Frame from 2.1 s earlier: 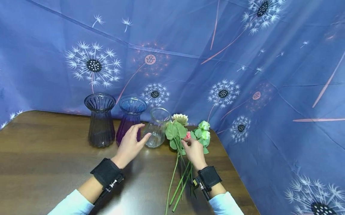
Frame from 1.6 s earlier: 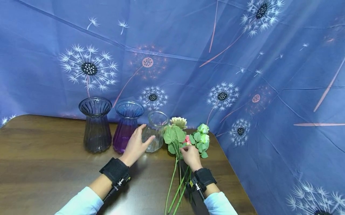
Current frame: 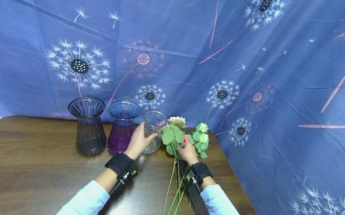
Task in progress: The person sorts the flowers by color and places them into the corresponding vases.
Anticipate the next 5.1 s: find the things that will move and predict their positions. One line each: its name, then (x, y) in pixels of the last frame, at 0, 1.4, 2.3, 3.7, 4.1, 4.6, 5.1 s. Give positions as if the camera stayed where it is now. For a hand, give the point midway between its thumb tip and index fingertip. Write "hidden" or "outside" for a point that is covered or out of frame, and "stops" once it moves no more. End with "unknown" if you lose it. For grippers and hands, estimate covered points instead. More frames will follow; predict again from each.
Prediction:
cream sunflower with green leaves: (178, 134) (186, 119) (208, 62) (180, 60) (173, 69) (167, 81) (162, 90)
right hand: (180, 151) (187, 134) (201, 79) (176, 76) (170, 84) (165, 95) (161, 102)

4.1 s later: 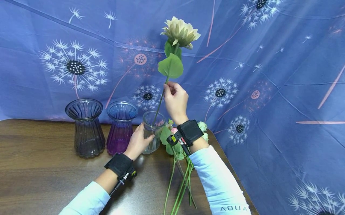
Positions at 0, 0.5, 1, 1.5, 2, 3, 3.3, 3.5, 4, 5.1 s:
cream sunflower with green leaves: (170, 68) (164, 81) (159, 90) (158, 94) (154, 94) (145, 95) stops
right hand: (168, 84) (163, 95) (159, 102) (157, 107) (156, 107) (170, 110) (178, 114) (181, 117) (184, 132) (177, 154)

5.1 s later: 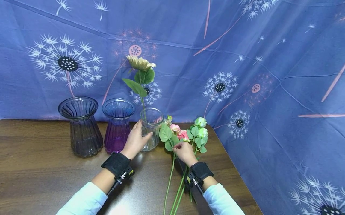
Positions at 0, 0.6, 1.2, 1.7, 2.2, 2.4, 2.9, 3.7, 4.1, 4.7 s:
cream sunflower with green leaves: (168, 137) (169, 136) (179, 127) (189, 112) (193, 88) (193, 79) (192, 57) (179, 50) (174, 57) (167, 70)
right hand: (176, 151) (177, 150) (184, 139) (191, 122) (193, 99) (193, 90) (190, 69) (178, 63) (173, 70) (168, 81)

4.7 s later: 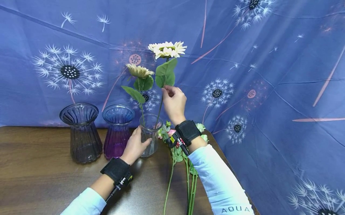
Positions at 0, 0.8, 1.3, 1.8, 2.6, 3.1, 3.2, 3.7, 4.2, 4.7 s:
cream sunflower with green leaves: (165, 76) (159, 91) (156, 98) (156, 102) (155, 104) (158, 103) stops
right hand: (166, 87) (161, 101) (158, 107) (156, 111) (157, 112) (162, 111) (164, 111) (180, 122) (187, 144) (184, 154)

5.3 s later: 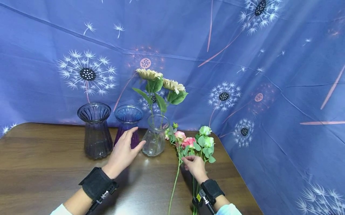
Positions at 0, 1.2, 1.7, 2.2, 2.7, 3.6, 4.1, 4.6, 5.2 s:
pink rose spray: (180, 158) (180, 158) (178, 156) (178, 155) (182, 150) (215, 107) (208, 73) (189, 44) (165, 30)
left hand: (142, 135) (126, 129) stops
right hand: (186, 161) (181, 169) (181, 167) (180, 167) (186, 162) (215, 122) (204, 88) (184, 56) (161, 41)

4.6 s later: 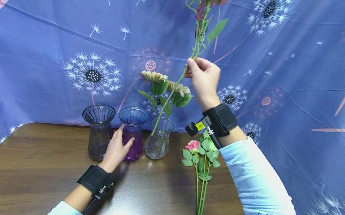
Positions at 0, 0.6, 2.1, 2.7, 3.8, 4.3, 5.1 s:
pink rose spray: (196, 47) (172, 32) (148, 70) (143, 82) (140, 92) (139, 95) (138, 95)
right hand: (190, 59) (167, 44) (147, 82) (143, 93) (140, 103) stops

